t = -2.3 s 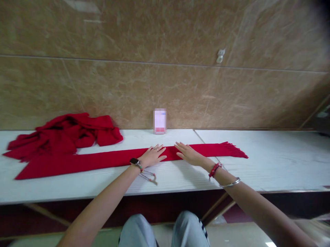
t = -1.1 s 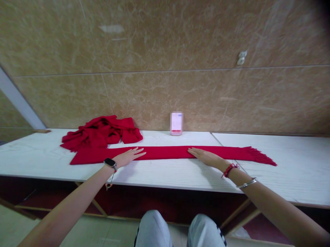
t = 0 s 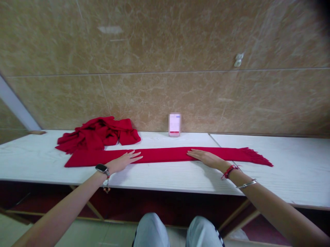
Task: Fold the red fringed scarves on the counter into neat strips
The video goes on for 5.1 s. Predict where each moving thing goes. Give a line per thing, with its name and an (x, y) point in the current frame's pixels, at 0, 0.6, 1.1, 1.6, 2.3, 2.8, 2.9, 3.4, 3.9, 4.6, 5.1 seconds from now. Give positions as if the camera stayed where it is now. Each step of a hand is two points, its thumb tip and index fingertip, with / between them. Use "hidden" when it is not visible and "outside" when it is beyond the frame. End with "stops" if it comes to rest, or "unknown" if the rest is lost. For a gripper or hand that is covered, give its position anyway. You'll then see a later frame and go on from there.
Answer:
left hand: (127, 161)/(142, 158) (157, 156)/(162, 151) (174, 159)/(179, 154) (177, 159)/(177, 151) (205, 155)/(216, 151) (210, 158)/(219, 155) (209, 157)/(219, 154) (212, 159)/(217, 154) stops
right hand: (199, 157)/(187, 154) (196, 159)/(187, 154) (192, 154)/(188, 146) (225, 154)/(219, 148) (242, 150)/(233, 145) (242, 153)/(232, 148) (242, 150)/(233, 145) (246, 153)/(235, 149) (236, 153)/(229, 149) (247, 152)/(242, 148) (254, 154)/(245, 153)

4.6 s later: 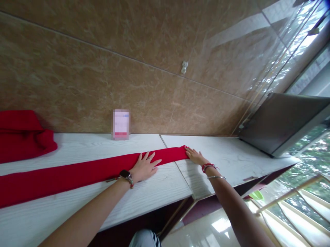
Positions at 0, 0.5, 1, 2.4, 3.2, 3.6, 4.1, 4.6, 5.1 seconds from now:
right hand: (186, 154)/(183, 150) (191, 155)/(185, 155) (189, 156)/(186, 153) (189, 155)/(183, 156) (201, 154)/(196, 156) (192, 156)/(189, 158) (183, 151)/(180, 147) (190, 151)/(186, 152) (179, 155)/(176, 150)

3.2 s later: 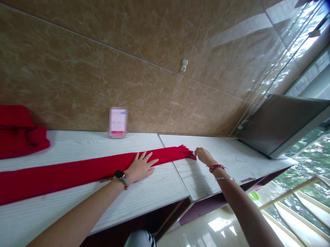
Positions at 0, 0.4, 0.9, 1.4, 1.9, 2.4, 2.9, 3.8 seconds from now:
right hand: (200, 155)/(195, 157) (191, 156)/(188, 158) (182, 151)/(178, 148) (188, 151)/(184, 152) (177, 155)/(174, 150) (154, 161)/(151, 154) unknown

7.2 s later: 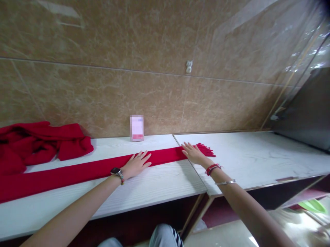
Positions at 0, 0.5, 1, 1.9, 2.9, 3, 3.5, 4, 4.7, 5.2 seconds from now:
left hand: (149, 164)/(150, 155) (109, 165)/(111, 159) (89, 174)/(94, 168) (57, 182)/(66, 171) (43, 186)/(61, 176) (48, 185)/(66, 173) (129, 177)/(136, 164) (143, 169)/(150, 163) (123, 168)/(130, 162) (112, 169)/(119, 164)
right hand: (184, 153)/(181, 148) (167, 155)/(162, 150) (169, 156)/(165, 152) (177, 156)/(173, 154) (190, 156)/(181, 152) (190, 156)/(180, 151) (189, 155)/(179, 150) unknown

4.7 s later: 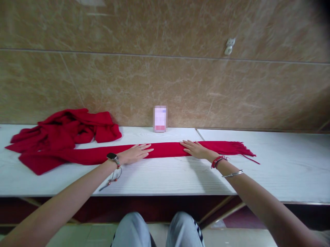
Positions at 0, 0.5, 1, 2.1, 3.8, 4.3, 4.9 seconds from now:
red fringed scarf: (154, 150) (154, 150) hidden (144, 151) (159, 148) (152, 150) (151, 149)
left hand: (148, 155)/(154, 151) (139, 155)/(144, 151) unknown
right hand: (186, 151)/(180, 148) (188, 142)/(184, 137) unknown

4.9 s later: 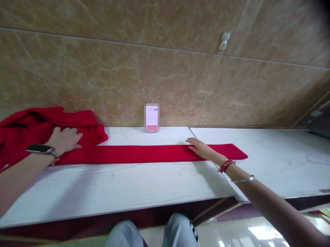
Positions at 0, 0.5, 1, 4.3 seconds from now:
left hand: (87, 143)/(82, 141) (143, 157)/(148, 149) (144, 155)/(145, 145) (162, 164)/(167, 154)
right hand: (191, 146)/(187, 142) (171, 156)/(164, 149) (203, 150)/(198, 144) (185, 146)/(180, 141)

